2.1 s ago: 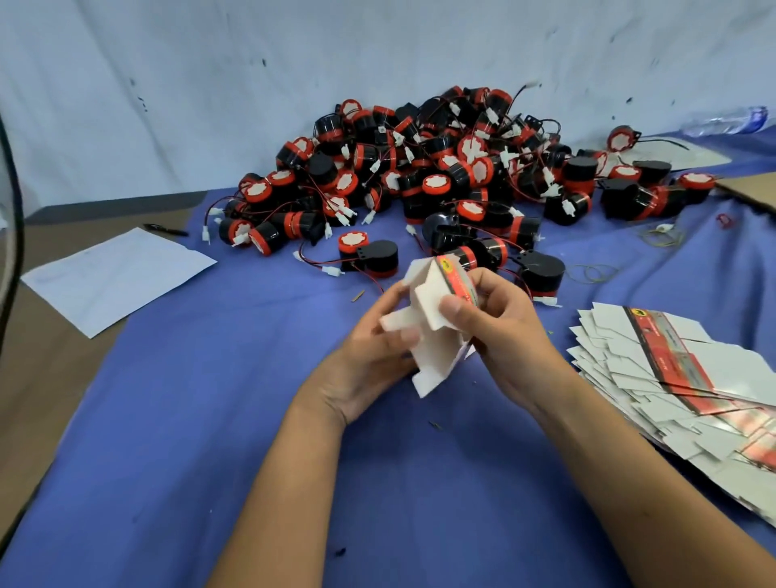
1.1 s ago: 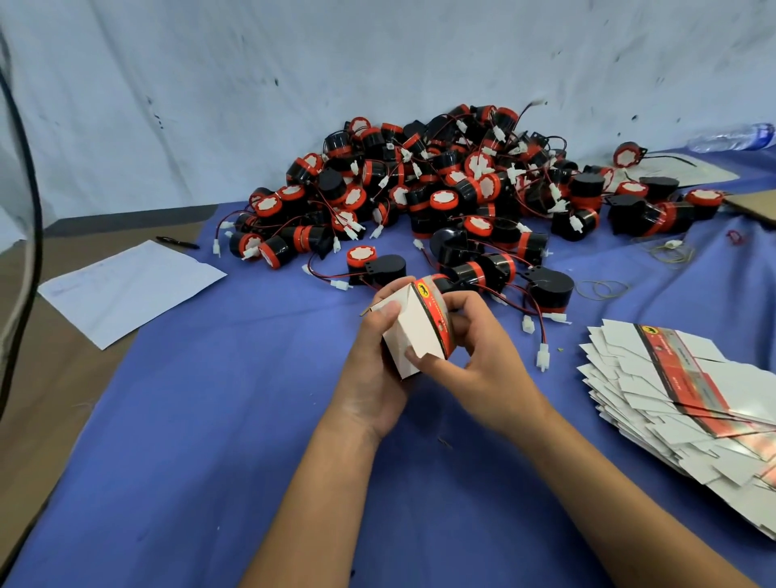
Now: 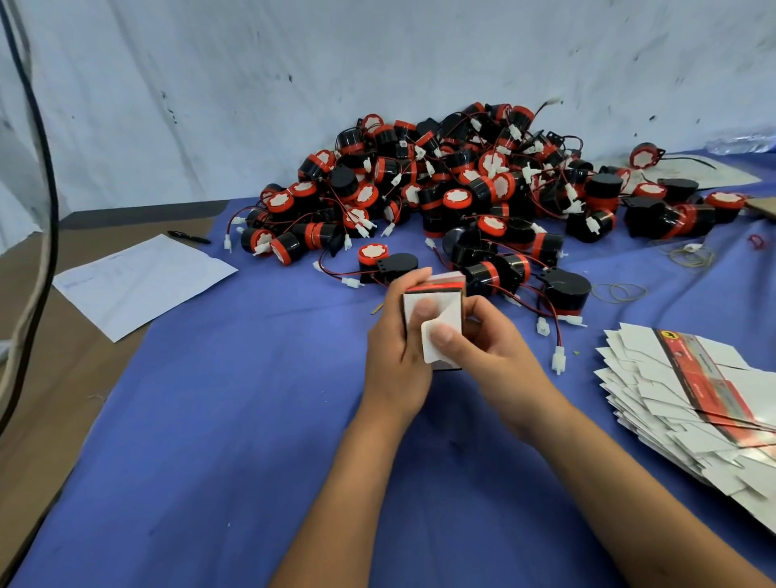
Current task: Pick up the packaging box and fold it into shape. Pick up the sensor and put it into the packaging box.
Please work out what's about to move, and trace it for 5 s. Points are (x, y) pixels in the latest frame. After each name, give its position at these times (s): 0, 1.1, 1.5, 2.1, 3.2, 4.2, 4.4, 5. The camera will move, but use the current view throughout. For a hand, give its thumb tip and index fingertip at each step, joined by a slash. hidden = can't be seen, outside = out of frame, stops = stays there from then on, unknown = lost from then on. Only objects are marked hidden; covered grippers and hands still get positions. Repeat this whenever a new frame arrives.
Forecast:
red and white packaging box: (435, 321) (446, 328) (437, 323) (399, 323) (301, 291) (445, 336) (446, 329) (455, 330)
black and red wired sensor: (480, 278) (480, 278) (480, 278) (470, 355) (457, 325) (453, 329) (454, 343) (464, 345)
black and red wired sensor: hidden hidden hidden (465, 318) hidden (397, 227) stops
left hand: (423, 289)/(431, 271) (400, 292)/(441, 277) (405, 313)/(402, 286) (362, 335)/(363, 303) (270, 317)/(262, 297) (417, 316)/(439, 314) (426, 341)/(443, 320) (460, 334)/(448, 320)
right hand: (434, 326)/(435, 318) (440, 345)/(428, 312) (476, 331)/(459, 329) (560, 277)/(532, 283) (434, 334)/(451, 336) (443, 350)/(460, 327) (453, 341)/(457, 346) (480, 335)/(470, 335)

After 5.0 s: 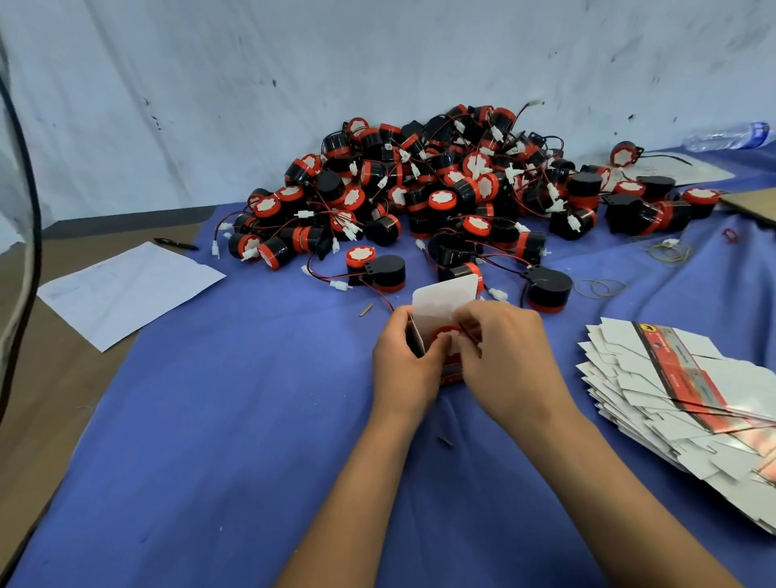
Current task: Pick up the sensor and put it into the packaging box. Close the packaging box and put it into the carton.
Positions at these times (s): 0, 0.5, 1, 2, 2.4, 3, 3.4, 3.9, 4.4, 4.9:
red and white packaging box: (441, 330) (437, 318) (442, 321) (448, 332) (430, 317) (437, 319) (440, 322) (448, 339) (442, 349) (435, 345)
left hand: (446, 334)/(434, 320) (444, 327)/(436, 324) (448, 347)/(440, 329) (456, 371)/(446, 321) (435, 362)/(425, 315) (442, 358)/(430, 311) (441, 358)/(430, 312) (423, 343)/(426, 318) (419, 358)/(426, 328) (436, 373)/(436, 333)
right hand: (465, 335)/(455, 335) (450, 320)/(447, 326) (460, 349)/(425, 369) (444, 334)/(433, 325) (424, 353)/(421, 358) (438, 341)/(441, 349) (439, 347)/(442, 351) (467, 325)/(456, 312) (445, 365)/(439, 341) (437, 360)/(437, 340)

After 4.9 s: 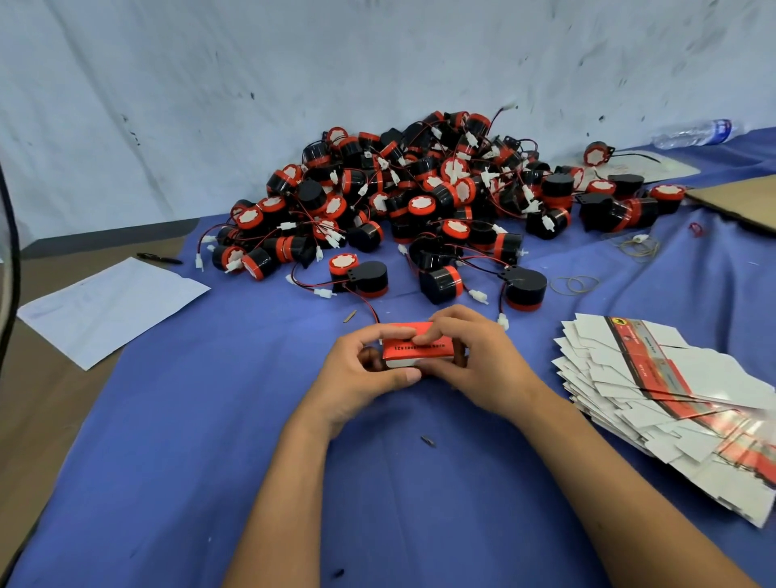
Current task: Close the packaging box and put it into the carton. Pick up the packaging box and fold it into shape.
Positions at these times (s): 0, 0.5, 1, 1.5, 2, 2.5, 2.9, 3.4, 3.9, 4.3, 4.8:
red and white packaging box: (417, 347) (417, 349) (421, 353) (414, 351) (416, 348) (413, 345) (411, 340) (739, 273) outside outside hidden
red and white packaging box: (649, 360) (649, 360) (649, 360) (649, 360) (649, 360) (649, 360) (649, 360) (649, 360) (649, 360) (645, 345) (630, 302)
left hand: (417, 374)/(416, 336) (414, 375)/(401, 319) (419, 377)/(403, 321) (420, 373)/(405, 323) (420, 375)/(402, 320) (404, 354)/(403, 335) (404, 359)/(405, 348) outside/(764, 239) outside (603, 353)/(596, 340) (607, 340)/(623, 299)
right hand: (418, 362)/(418, 343) (421, 348)/(417, 331) (422, 328)/(429, 328) (424, 328)/(404, 324) (418, 351)/(413, 341) (427, 346)/(429, 344) (447, 370)/(426, 355) outside outside (666, 380)/(701, 351) (648, 326)/(677, 273)

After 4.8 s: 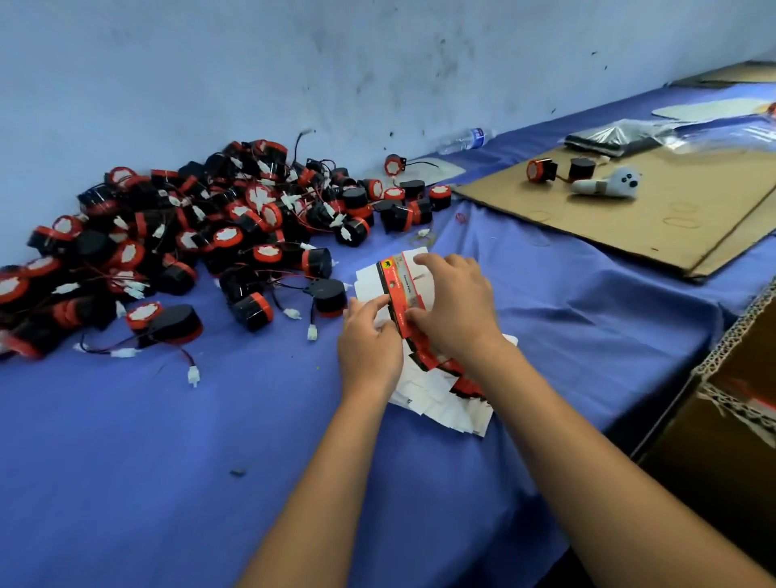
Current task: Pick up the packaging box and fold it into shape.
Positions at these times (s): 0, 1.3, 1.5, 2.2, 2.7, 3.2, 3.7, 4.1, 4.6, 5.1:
red and white packaging box: (398, 291) (214, 354) (221, 366) (208, 356) (174, 367) (189, 379) (183, 374) (213, 367) (212, 359) (206, 375)
left hand: (383, 327)/(390, 291) (209, 383)/(205, 359) (211, 390)/(220, 364) (176, 380)/(208, 335) (184, 359)/(183, 333) (152, 359)/(190, 344) (146, 347)/(175, 344) (149, 348)/(194, 316) (158, 344)/(197, 308) (132, 349)/(179, 319)
right hand: (408, 308)/(419, 262) (209, 361)/(231, 350) (220, 350)/(248, 365) (194, 366)/(204, 360) (175, 406)/(188, 333) (178, 404)/(184, 355) (170, 378)/(192, 360) (198, 373)/(199, 350) (207, 372)/(202, 345) (194, 387)/(188, 363)

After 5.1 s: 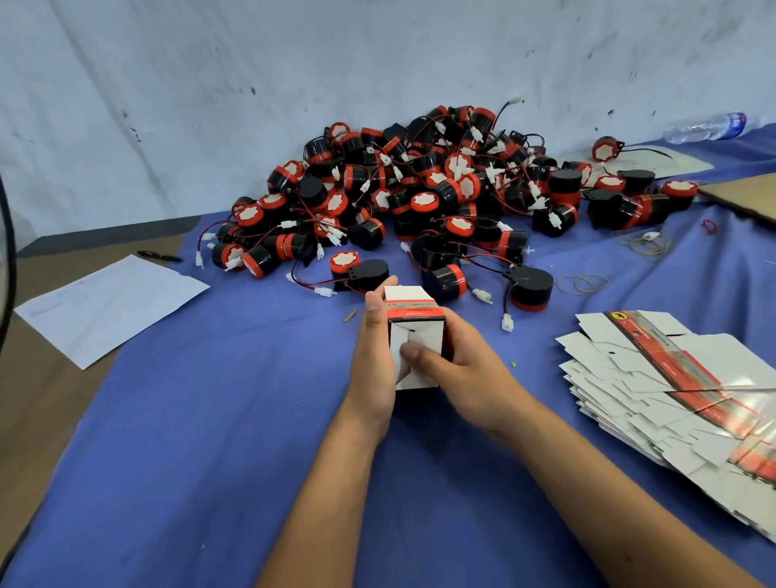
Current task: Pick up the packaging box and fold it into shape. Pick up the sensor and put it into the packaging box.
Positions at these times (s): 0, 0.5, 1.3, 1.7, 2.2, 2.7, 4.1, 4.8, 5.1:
red and white packaging box: (415, 337) (423, 315) (374, 329) (368, 325) (408, 343) (417, 368) (427, 345) (440, 327) (439, 325)
black and red wired sensor: (444, 281) (444, 281) (426, 302) (464, 272) (445, 242) (371, 315) (425, 355) hidden hidden
left hand: (374, 294)/(401, 274) (415, 305)/(411, 295) (330, 327)/(339, 317) (341, 331)/(341, 316) (391, 328)/(399, 325) (391, 328)/(408, 314) (405, 339)/(410, 331) (423, 325)/(415, 348) (424, 324)/(416, 351)
right hand: (405, 346)/(400, 320) (433, 373)/(408, 355) (433, 313)/(413, 271) (483, 248)/(437, 265) (475, 219)/(404, 238) (366, 303)/(366, 286) (466, 326)/(459, 310) (429, 338)/(418, 348) (447, 356)/(428, 360)

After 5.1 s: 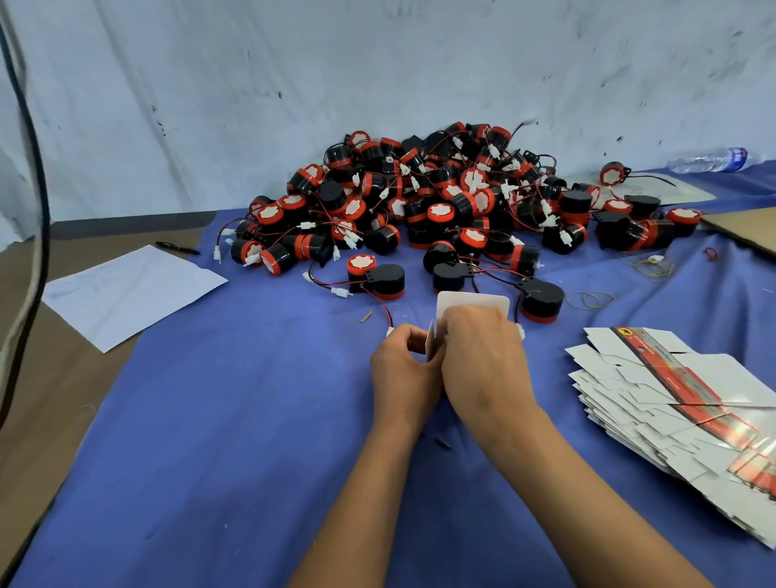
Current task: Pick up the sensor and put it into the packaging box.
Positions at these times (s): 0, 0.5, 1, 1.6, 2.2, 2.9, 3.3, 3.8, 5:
red and white packaging box: (458, 330) (463, 325) (451, 322) (458, 343) (449, 345) (447, 333) (448, 326) (450, 319) (444, 343)
left hand: (442, 329)/(434, 354) (460, 370)/(454, 346) (447, 374)/(445, 333) (433, 341)/(438, 325) (439, 334)/(438, 325) (444, 342)/(426, 314) (434, 329)/(434, 309) (427, 338)/(428, 314) (421, 330)/(426, 332)
right hand: (465, 359)/(447, 362) (455, 336)/(453, 353) (443, 351)/(441, 372) (472, 332)/(464, 315) (472, 339)/(482, 318) (483, 349)/(435, 321) (454, 334)/(443, 340) (441, 332)/(444, 339) (463, 337)/(460, 306)

